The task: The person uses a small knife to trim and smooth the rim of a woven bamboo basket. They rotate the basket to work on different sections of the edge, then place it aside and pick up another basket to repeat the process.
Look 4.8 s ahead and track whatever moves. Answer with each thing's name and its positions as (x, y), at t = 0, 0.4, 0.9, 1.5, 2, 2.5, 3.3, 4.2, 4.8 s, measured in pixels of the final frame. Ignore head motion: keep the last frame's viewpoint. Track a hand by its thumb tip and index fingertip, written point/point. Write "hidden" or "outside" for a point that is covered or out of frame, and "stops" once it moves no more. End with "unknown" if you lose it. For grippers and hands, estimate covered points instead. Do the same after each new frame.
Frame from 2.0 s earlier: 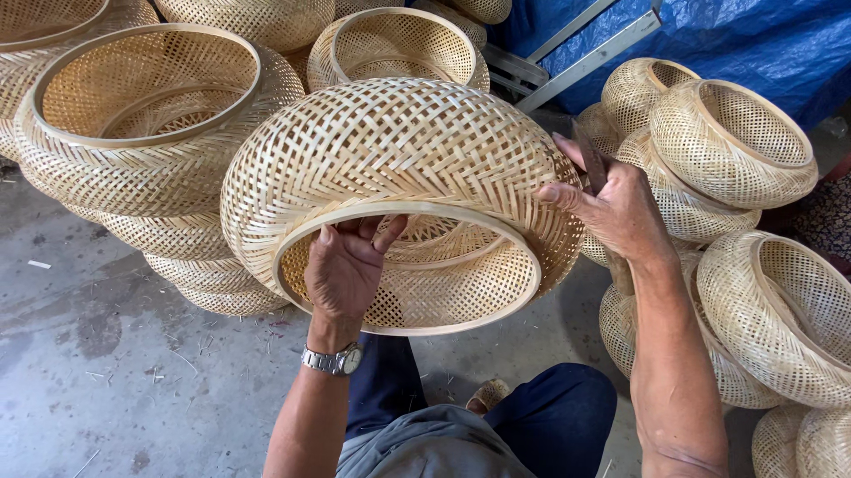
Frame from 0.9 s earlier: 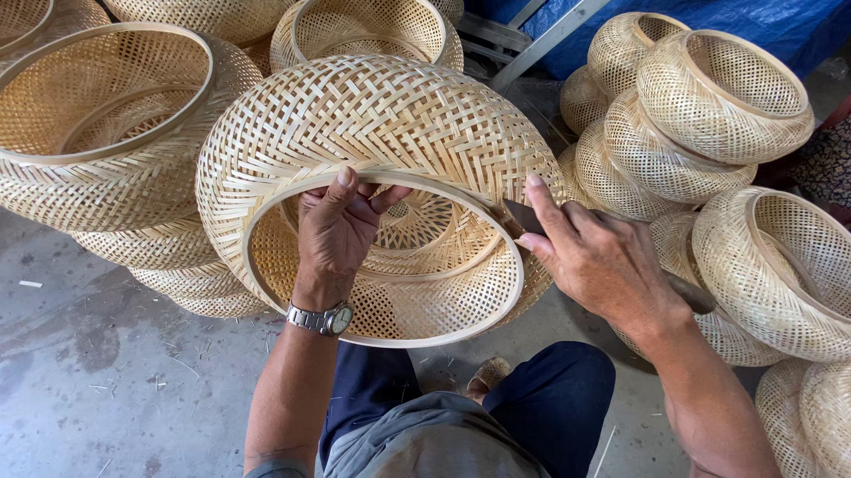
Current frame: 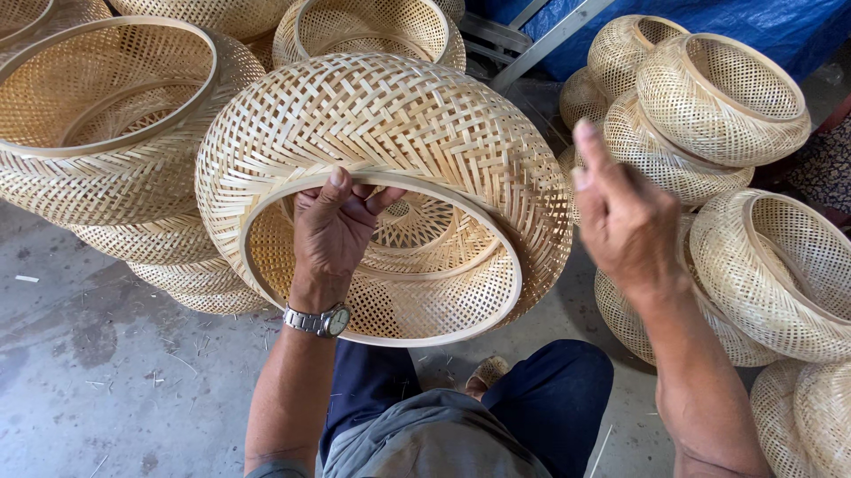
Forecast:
large woven bamboo basket: (383, 195) (375, 193) (374, 198) (358, 196) (353, 197) (341, 200) (329, 201) stops
small knife with wooden handle: (622, 223) (598, 257) (584, 252) (567, 234) (588, 251) (593, 277) (557, 278) (551, 246) (541, 246)
left hand: (339, 175)/(350, 159) (328, 169)/(339, 150) (323, 172)/(333, 153) (340, 199)/(352, 191) (406, 217)/(408, 196) (428, 231)/(431, 215) (423, 222)/(427, 204) (414, 217)/(418, 200) (412, 217)/(415, 197)
right hand: (571, 174)/(580, 128) (524, 244)/(526, 180) (509, 242)/(497, 201) (510, 223)/(524, 166) (532, 233)/(524, 187) (503, 263)/(526, 255) (487, 238)/(509, 248) (486, 221)/(491, 226) (485, 219)/(488, 231)

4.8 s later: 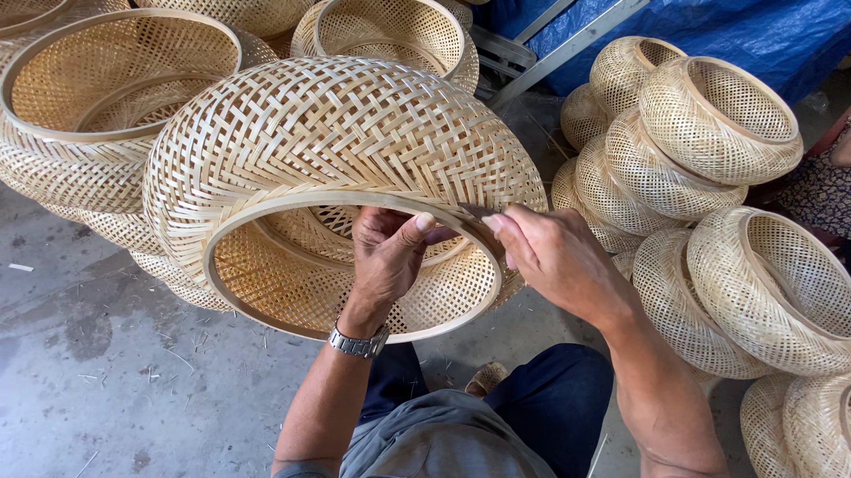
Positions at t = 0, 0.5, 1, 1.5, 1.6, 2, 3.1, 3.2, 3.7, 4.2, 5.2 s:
large woven bamboo basket: (344, 198) (341, 200) (336, 203) (332, 203) (333, 203) (334, 206) (331, 202) (332, 202) (328, 203) (320, 205) (312, 209)
small knife with wooden handle: (552, 252) (558, 270) (571, 266) (569, 264) (573, 263) (556, 276) (549, 273) (550, 274) (543, 273) (539, 253) (517, 239)
left hand: (424, 218)/(428, 198) (423, 219)/(428, 201) (423, 221)/(427, 204) (424, 221)/(429, 206) (423, 220)/(429, 205) (423, 217)/(428, 202) (425, 217)/(430, 201) (424, 217)/(429, 200) (417, 213)/(416, 196) (411, 214)/(399, 201) (410, 226)/(401, 204)
right hand: (497, 223)/(499, 235) (495, 228)/(499, 237) (480, 239)/(505, 231) (474, 237)/(505, 239) (474, 235)/(505, 237) (470, 229)/(495, 232) (472, 228)/(495, 237) (473, 226)/(496, 234) (474, 233)/(480, 234) (475, 236)/(479, 199) (446, 226)/(451, 207)

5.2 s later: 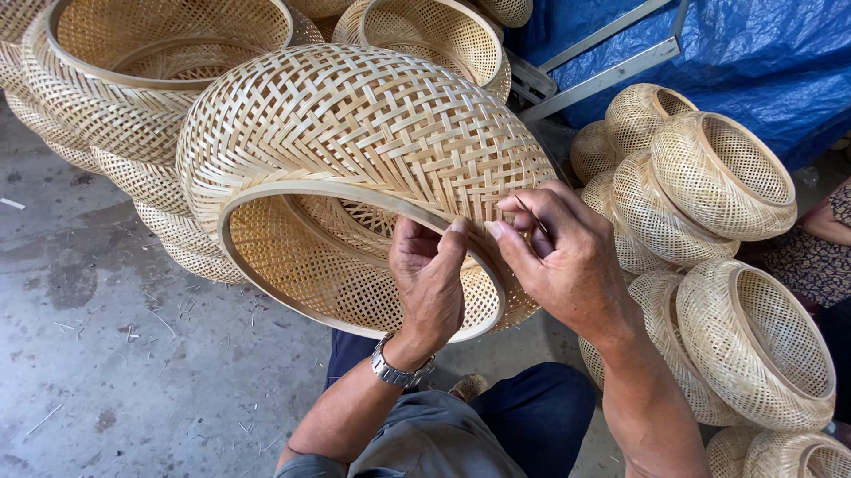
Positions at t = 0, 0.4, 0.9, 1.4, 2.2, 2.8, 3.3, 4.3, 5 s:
small knife with wooden handle: (565, 250) (563, 244) (576, 213) (573, 248) (556, 262) (554, 278) (580, 276) (549, 311) (536, 306)
left hand: (456, 222)/(450, 201) (458, 225)/(453, 210) (457, 222)/(448, 199) (455, 223)/(449, 204) (472, 229)/(457, 209) (476, 225)/(462, 207) (466, 227)/(456, 212) (467, 234)/(469, 215) (460, 232)/(459, 216)
right hand: (496, 227)/(506, 209) (493, 238)/(475, 203) (493, 235)/(454, 206) (500, 237)/(484, 209) (497, 246)/(478, 214) (497, 265)/(481, 211) (524, 263)/(510, 216) (498, 297)/(487, 230) (492, 294)/(489, 223)

